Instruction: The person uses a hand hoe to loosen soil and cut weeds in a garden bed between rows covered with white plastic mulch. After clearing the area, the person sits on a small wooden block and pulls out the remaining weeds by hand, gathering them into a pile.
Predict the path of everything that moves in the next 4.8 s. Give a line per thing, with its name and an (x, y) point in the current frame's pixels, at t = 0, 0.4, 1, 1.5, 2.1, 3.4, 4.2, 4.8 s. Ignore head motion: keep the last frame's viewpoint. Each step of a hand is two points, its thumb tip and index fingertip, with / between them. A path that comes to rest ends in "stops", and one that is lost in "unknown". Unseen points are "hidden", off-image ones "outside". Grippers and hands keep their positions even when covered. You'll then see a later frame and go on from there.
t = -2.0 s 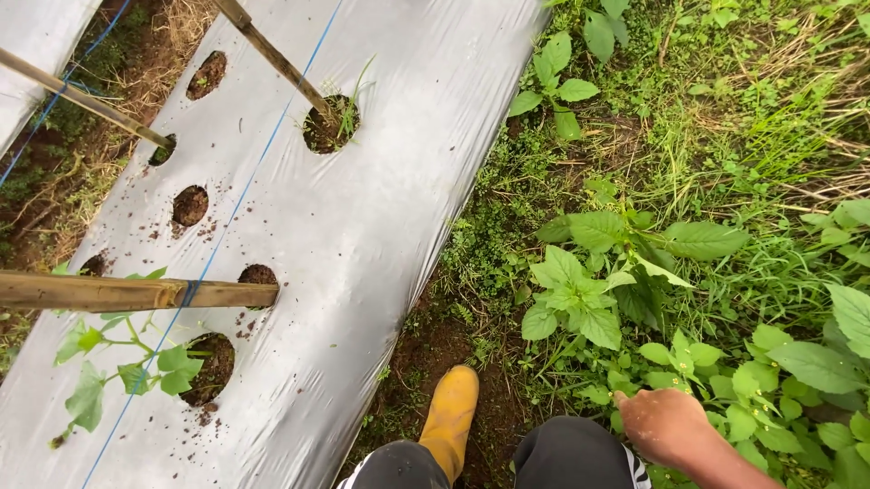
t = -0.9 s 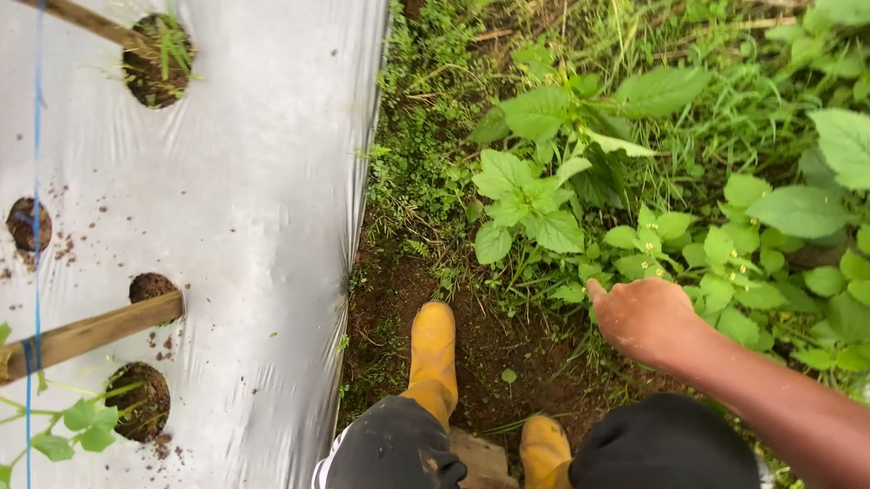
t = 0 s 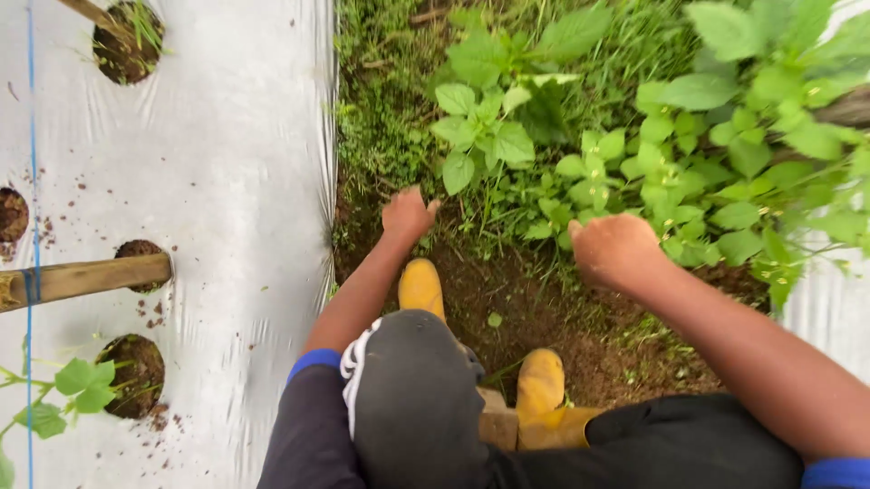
hand hoe with wooden handle: hidden (595, 262) (611, 256) (613, 271) (642, 296) (701, 330) outside hidden
dry branched stalk with roots: hidden hidden hidden (354, 136) (388, 144) (336, 133) (417, 182) (407, 120)
left hand: (439, 202)/(418, 197) (445, 208)/(428, 207) (405, 195)/(402, 219) (331, 169)/(337, 186) (333, 220)/(343, 213) (344, 189)/(365, 187) (395, 233)/(403, 219) (315, 162)/(311, 135)
right hand: (602, 240)/(587, 233) (625, 253)/(611, 231) (658, 250)/(667, 248) (647, 249)/(657, 252) (671, 292)/(683, 272) (746, 355)/(766, 322) (486, 223)/(476, 184) (468, 183)/(452, 196)

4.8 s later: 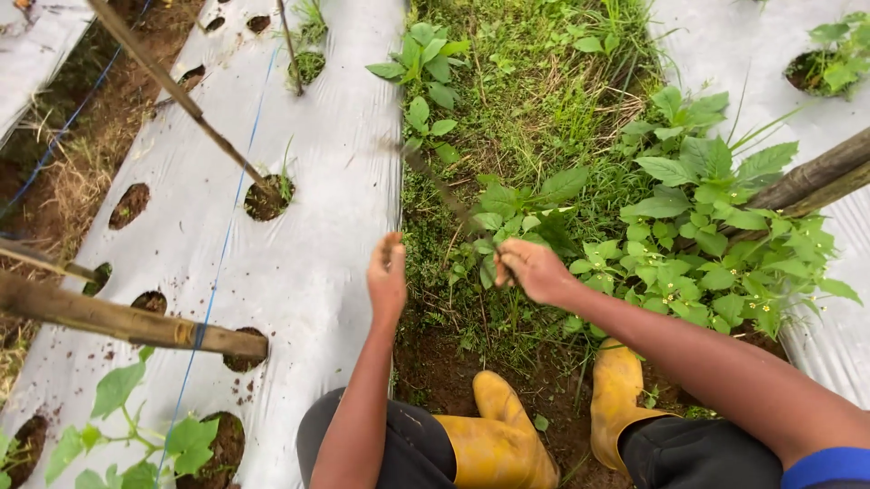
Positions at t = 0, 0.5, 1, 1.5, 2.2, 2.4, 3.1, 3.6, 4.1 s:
dry branched stalk with roots: (465, 217) (428, 252) (431, 255) (418, 246) (419, 250) (417, 247) (422, 245) (409, 248) (410, 254)
left hand: (402, 247)/(397, 234) (426, 258)/(441, 249) (436, 267)/(447, 258) (425, 261)/(430, 246) (426, 259)/(433, 245) (424, 258)/(433, 246) (430, 261)/(439, 252) (418, 257)/(429, 268) (417, 261)/(426, 276)
right hand: (508, 256)/(497, 267) (499, 284)/(489, 297) (483, 296)/(469, 268) (473, 277)/(460, 261) (481, 270)/(462, 260) (479, 267)/(465, 256) (481, 269)/(483, 271) (482, 260)/(483, 260) (541, 170)/(535, 167)

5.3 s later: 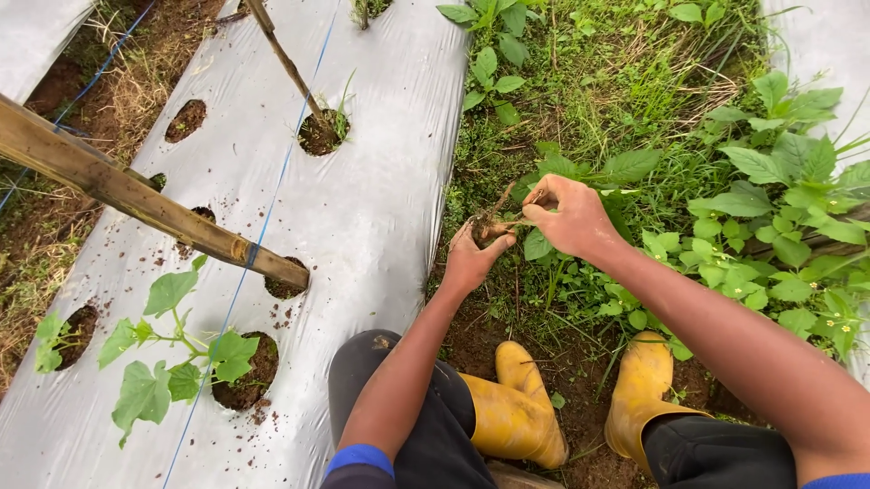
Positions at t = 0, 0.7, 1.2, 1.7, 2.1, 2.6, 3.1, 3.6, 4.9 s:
dry branched stalk with roots: (485, 228) (474, 228) (475, 234) (477, 237) (459, 229) (484, 239) (478, 246) (470, 237) (470, 233)
left hand: (515, 241)/(493, 232) (502, 234)/(492, 243) (505, 231)/(499, 245) (501, 233)/(501, 252) (491, 227)/(484, 246) (514, 241)/(495, 258) (515, 240)/(501, 246) (506, 235)/(478, 253) (502, 238)/(476, 254)
right hand: (529, 213)/(530, 208) (519, 219)/(528, 217) (521, 214)/(526, 219) (524, 208)/(515, 211) (515, 206)/(509, 200) (520, 228)/(525, 218) (520, 239)/(528, 229) (518, 223)/(523, 238) (524, 208)/(512, 218)

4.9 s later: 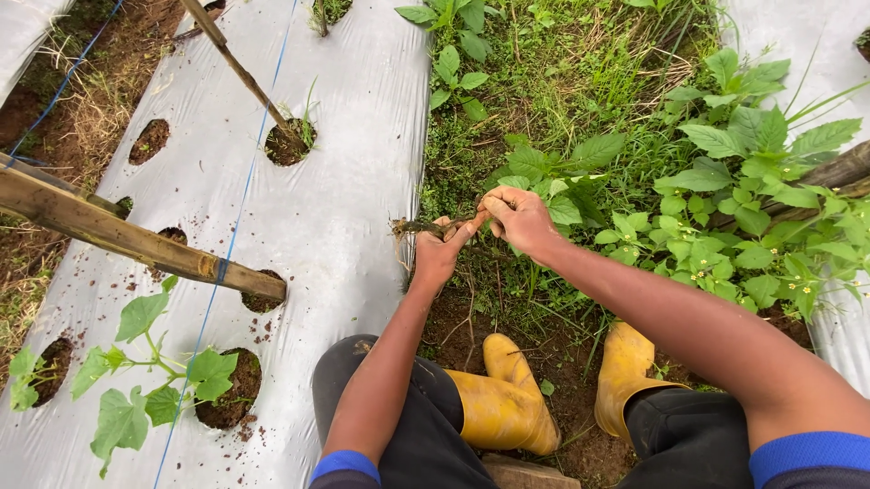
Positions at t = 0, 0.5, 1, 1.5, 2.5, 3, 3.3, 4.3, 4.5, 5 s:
dry branched stalk with roots: (439, 227) (442, 232) (456, 233) (453, 235) (439, 228) (447, 234) (440, 232) (421, 229) (419, 227) (435, 228)
left hand: (472, 229)/(448, 247) (482, 228)/(456, 251) (489, 239)/(462, 248) (491, 247)/(461, 259) (481, 230)/(454, 244) (484, 239)/(458, 252) (481, 234)/(453, 250) (455, 228)/(435, 249) (456, 223)/(438, 240) (473, 222)/(446, 237)
right hand: (489, 198)/(479, 209) (486, 214)/(475, 206) (498, 216)/(500, 210) (493, 232)/(500, 225) (498, 232)/(496, 249) (499, 235)/(495, 241) (511, 216)/(504, 229) (539, 169)/(542, 186) (528, 179)/(530, 196) (506, 203)/(499, 216)

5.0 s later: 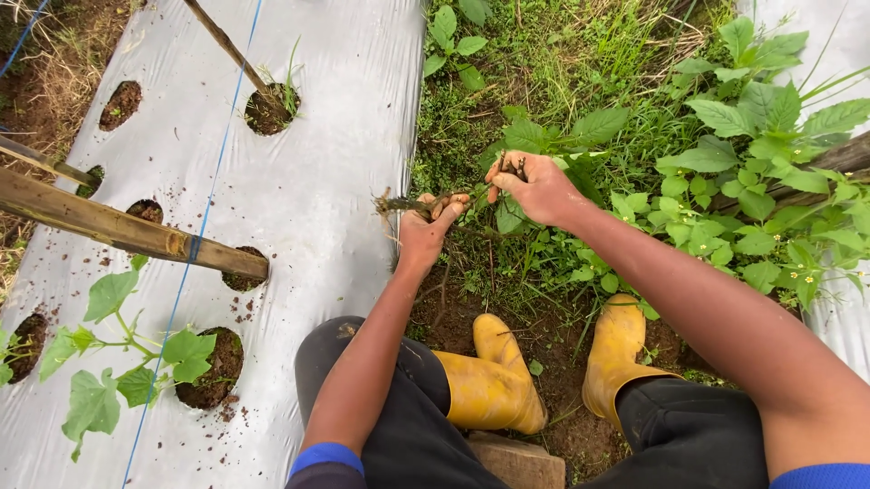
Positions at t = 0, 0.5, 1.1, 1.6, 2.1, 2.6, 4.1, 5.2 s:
dry branched stalk with roots: (426, 205) (444, 215) (449, 215) (449, 219) (443, 213) (452, 220) (430, 217) (433, 207)
left hand: (466, 199)/(437, 215) (479, 213)/(451, 228) (482, 214)/(453, 231) (477, 221)/(451, 233) (465, 218)/(445, 231) (473, 222)/(459, 246) (470, 206)/(455, 225) (463, 207)/(441, 230)
right hand: (502, 181)/(493, 193) (504, 202)/(501, 212) (507, 208)/(502, 203) (495, 228)/(492, 219) (486, 221)/(479, 205) (493, 223)/(480, 216) (482, 205)/(475, 206) (491, 223)/(486, 213)

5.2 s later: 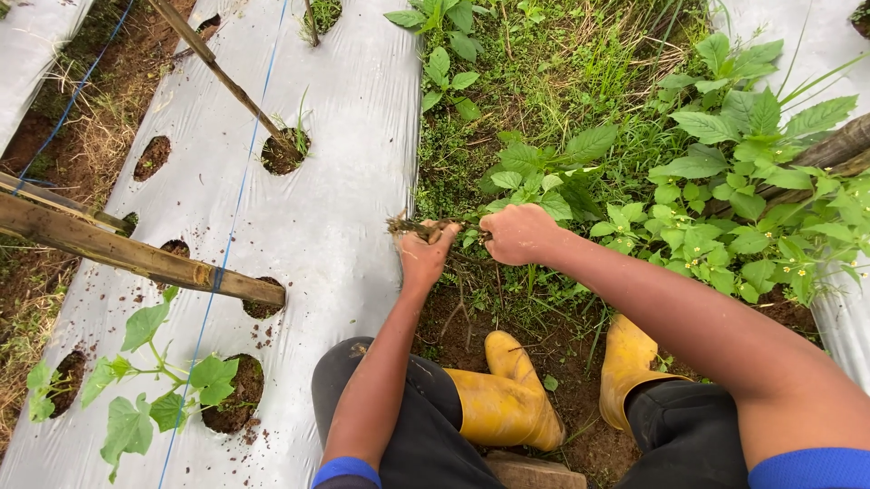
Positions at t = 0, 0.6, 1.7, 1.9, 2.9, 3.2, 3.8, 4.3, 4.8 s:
dry branched stalk with roots: (432, 228) (453, 236) (453, 235) (474, 254) (449, 233) (447, 231) (447, 229) (456, 224) (458, 215)
left hand: (460, 227)/(441, 249) (483, 239)/(453, 261) (477, 242)/(455, 256) (503, 264)/(474, 276) (473, 235)/(460, 251) (466, 234)/(461, 251) (470, 236)/(458, 245) (473, 236)/(476, 232) (471, 237)/(468, 230)
right hand: (488, 240)/(483, 231) (501, 254)/(488, 244) (495, 232)/(491, 231) (515, 211)/(513, 212) (491, 245)/(488, 243) (511, 237)/(500, 242) (492, 246)/(484, 224) (480, 234)/(477, 222) (487, 222)/(483, 225)

